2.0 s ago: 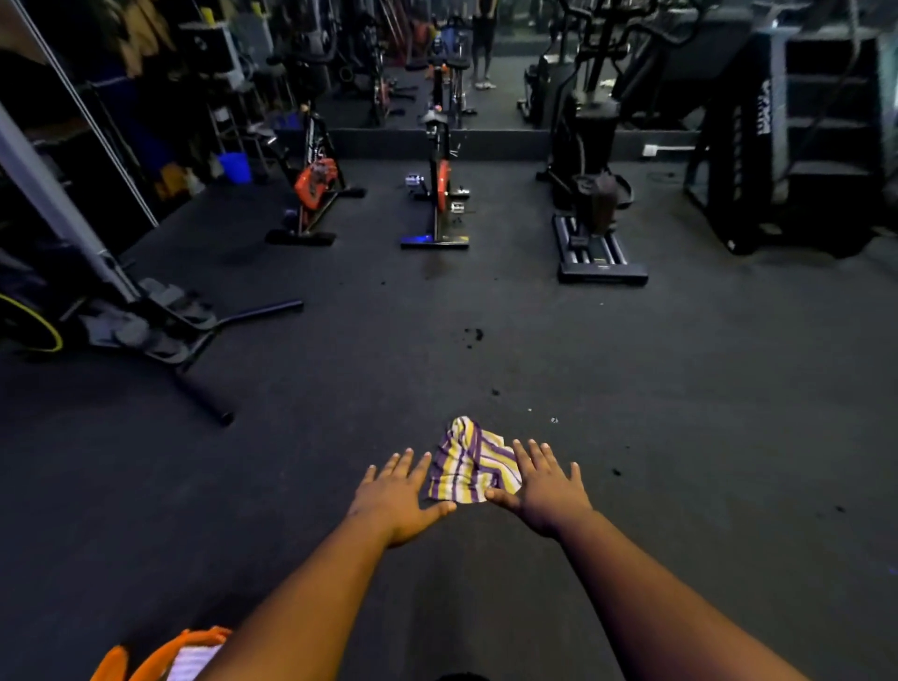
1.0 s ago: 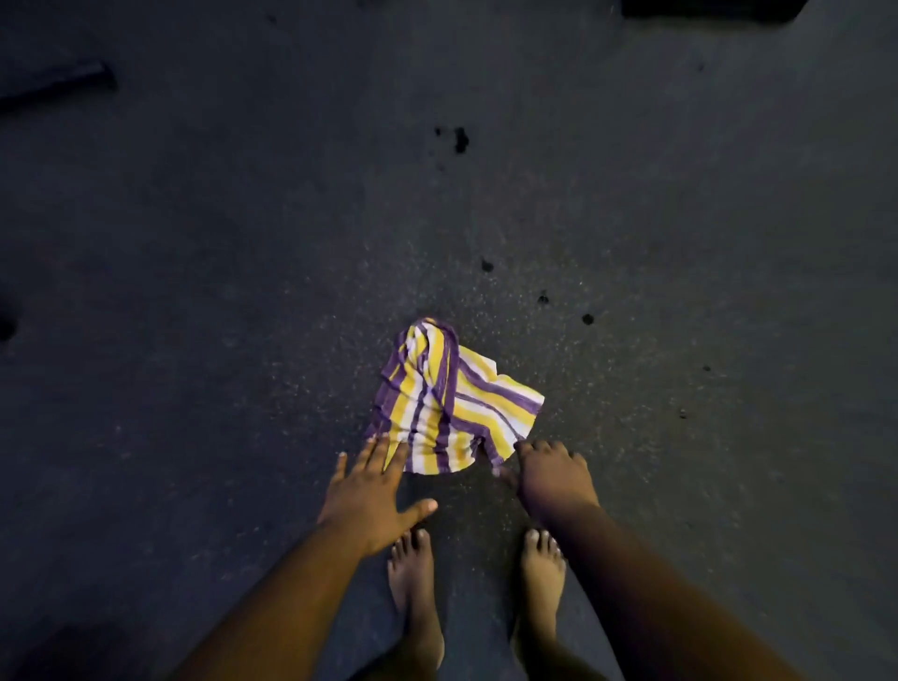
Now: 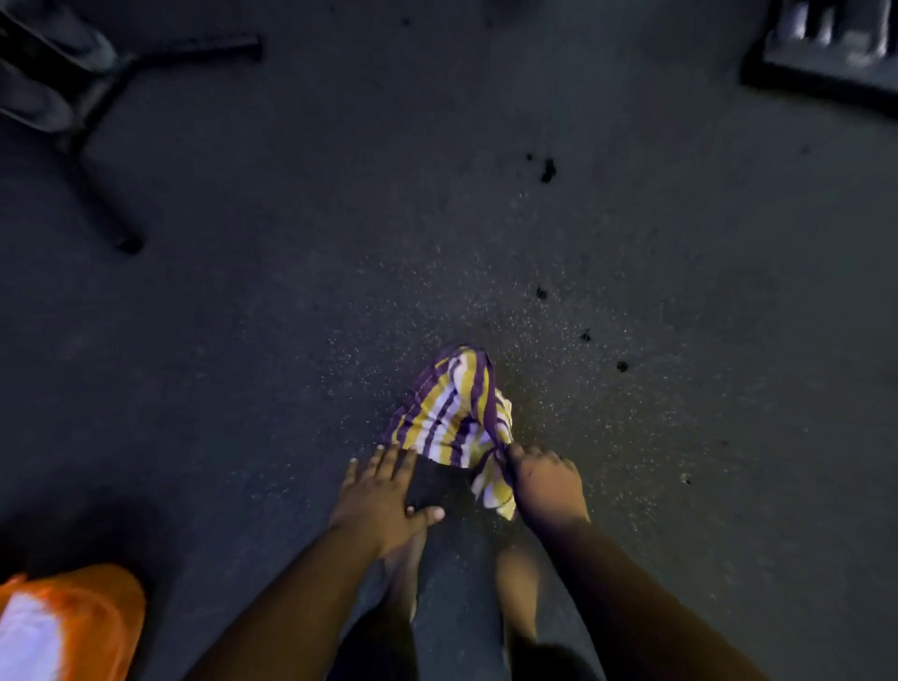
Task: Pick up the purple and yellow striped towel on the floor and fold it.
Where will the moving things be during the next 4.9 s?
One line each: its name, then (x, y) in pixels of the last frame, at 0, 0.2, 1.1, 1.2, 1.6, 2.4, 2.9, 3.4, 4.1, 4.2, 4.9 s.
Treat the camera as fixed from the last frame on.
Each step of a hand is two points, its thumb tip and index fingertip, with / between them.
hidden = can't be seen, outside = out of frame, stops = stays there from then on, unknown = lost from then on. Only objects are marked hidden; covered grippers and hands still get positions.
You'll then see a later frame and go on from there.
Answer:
purple and yellow striped towel: (456, 421) (445, 484) outside outside outside hidden hidden hidden hidden hidden hidden
left hand: (445, 507)/(408, 444) (426, 637)/(360, 509) unknown
right hand: (512, 465)/(510, 449) (501, 537)/(491, 513) unknown

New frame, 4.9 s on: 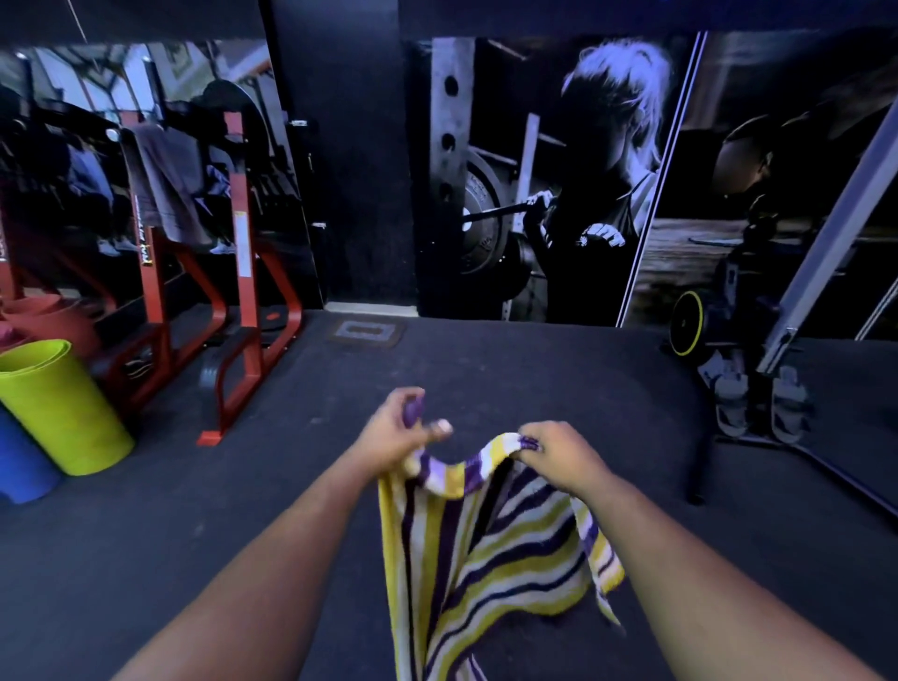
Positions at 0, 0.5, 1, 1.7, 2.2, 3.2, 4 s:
purple and yellow striped towel: (477, 548) (452, 524) (449, 505) (451, 496) (462, 553) (462, 553) (488, 544)
left hand: (451, 437)/(436, 409) (407, 414)/(398, 432) (377, 394)/(376, 417) (347, 392)/(352, 410) (397, 438)/(394, 453) (443, 436)/(452, 437) (460, 444)/(467, 439)
right hand: (512, 451)/(532, 454) (538, 454)/(548, 464) (546, 443)/(553, 445) (561, 444)/(583, 467) (537, 448)/(523, 438) (484, 447)/(481, 452) (470, 433)/(482, 446)

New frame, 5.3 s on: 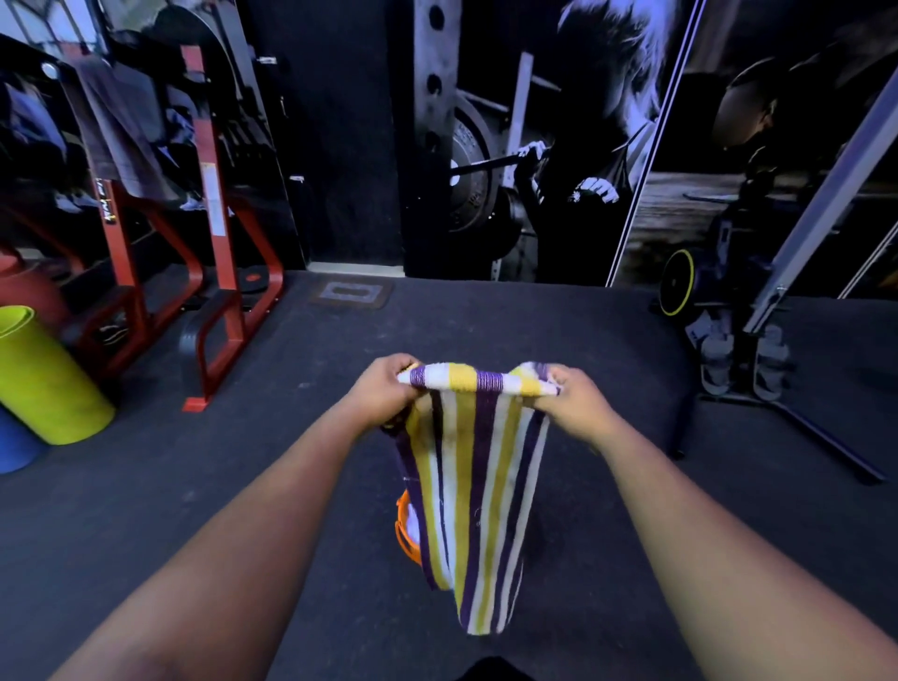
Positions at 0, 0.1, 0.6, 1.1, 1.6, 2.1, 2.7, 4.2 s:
purple and yellow striped towel: (474, 484) (481, 470) (445, 456) (453, 462) (460, 457) (466, 446) (461, 464) (474, 421)
left hand: (421, 391)/(426, 383) (437, 375)/(431, 362) (399, 318)/(439, 352) (420, 363)/(423, 357) (419, 355)/(432, 355) (413, 346)/(421, 344) (405, 348)/(404, 365) (417, 309)/(409, 313)
right hand: (520, 399)/(522, 388) (530, 376)/(537, 358) (502, 365)/(490, 354) (496, 401)/(489, 395) (488, 427)/(483, 418) (518, 386)/(504, 391) (520, 380)/(518, 374) (529, 404)/(535, 387)

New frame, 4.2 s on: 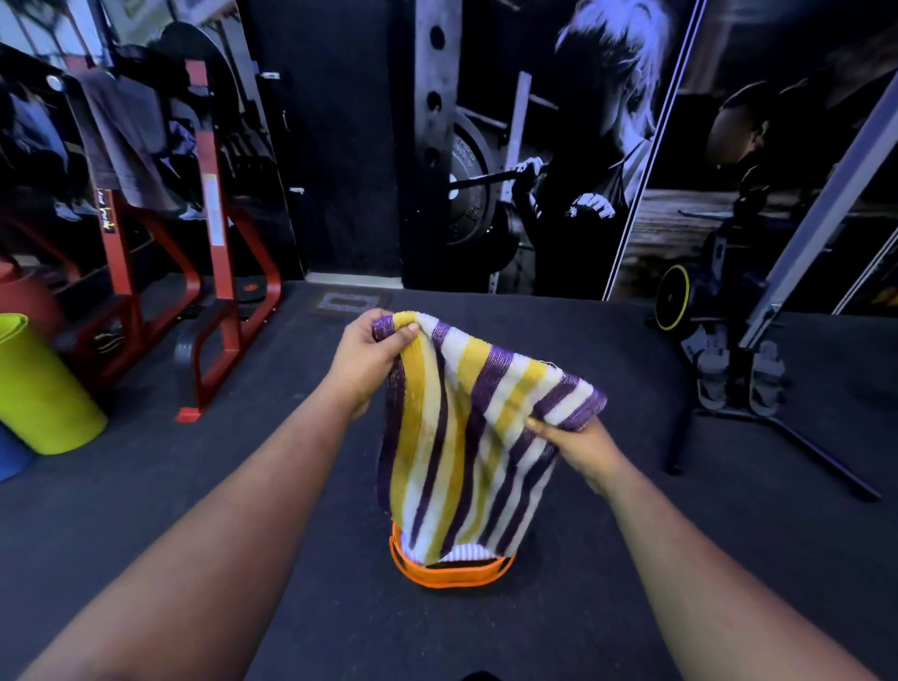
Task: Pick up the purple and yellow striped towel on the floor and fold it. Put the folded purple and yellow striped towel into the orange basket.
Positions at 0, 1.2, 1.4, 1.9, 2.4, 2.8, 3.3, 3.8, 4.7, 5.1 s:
purple and yellow striped towel: (470, 438) (470, 468) (454, 469) (460, 465) (445, 473) (431, 513) (464, 516) (459, 469) (455, 526) (455, 535)
left hand: (414, 325)/(406, 328) (417, 421)/(415, 419) (397, 398)/(402, 402) (407, 420)/(381, 370) (384, 434)/(379, 424) (386, 460)/(390, 461) (410, 508)/(424, 505) (416, 480)/(432, 469) (451, 527)/(437, 506) (453, 548)/(439, 527)
right hand: (526, 421)/(532, 404) (540, 392)/(534, 396) (533, 442)/(546, 424) (535, 436)/(538, 402) (523, 439)/(525, 429) (508, 469)/(498, 463) (516, 487)/(514, 496) (496, 465)/(487, 463) (458, 531)/(465, 511) (456, 541)/(464, 519)

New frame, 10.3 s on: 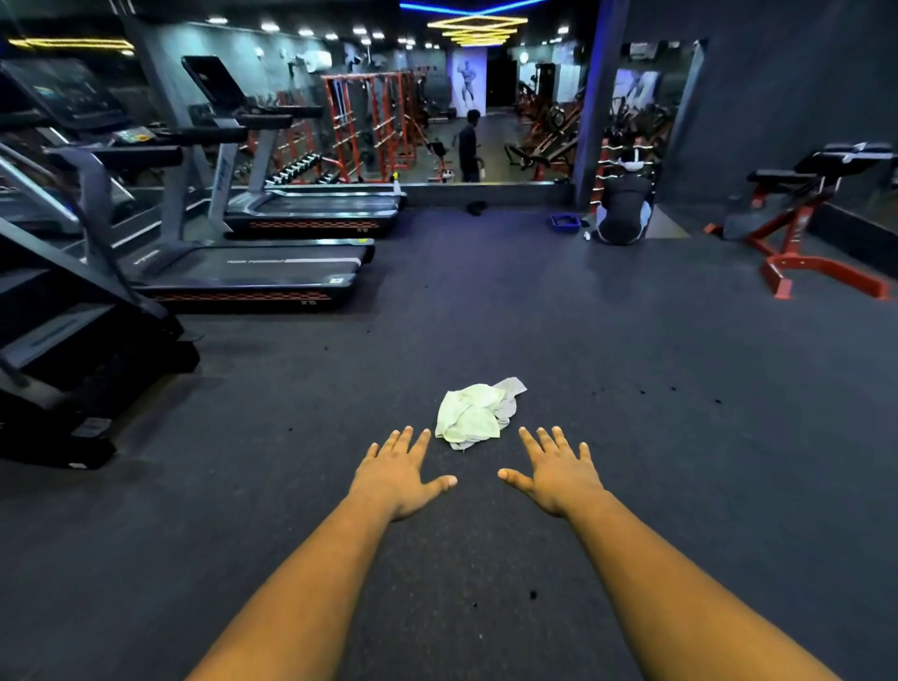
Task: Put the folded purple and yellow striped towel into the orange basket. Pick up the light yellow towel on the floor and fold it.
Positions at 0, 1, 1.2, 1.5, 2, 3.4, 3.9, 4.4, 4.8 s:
light yellow towel: (470, 413) (470, 413) (470, 413) (470, 413) (470, 415) (498, 362) (552, 441) (660, 607) outside
left hand: (455, 471)/(424, 423) (451, 349)/(437, 340) (453, 361)/(439, 356) (453, 400)/(441, 395) (448, 438)/(438, 432) (486, 316)/(493, 316) (559, 394)/(595, 381) (711, 583)/(797, 592) outside
right hand: (500, 463)/(526, 420) (473, 339)/(488, 340) (474, 360)/(485, 358) (472, 404)/(477, 402) (472, 444)/(468, 440) (523, 328)/(528, 335) (597, 424)/(598, 434) outside outside

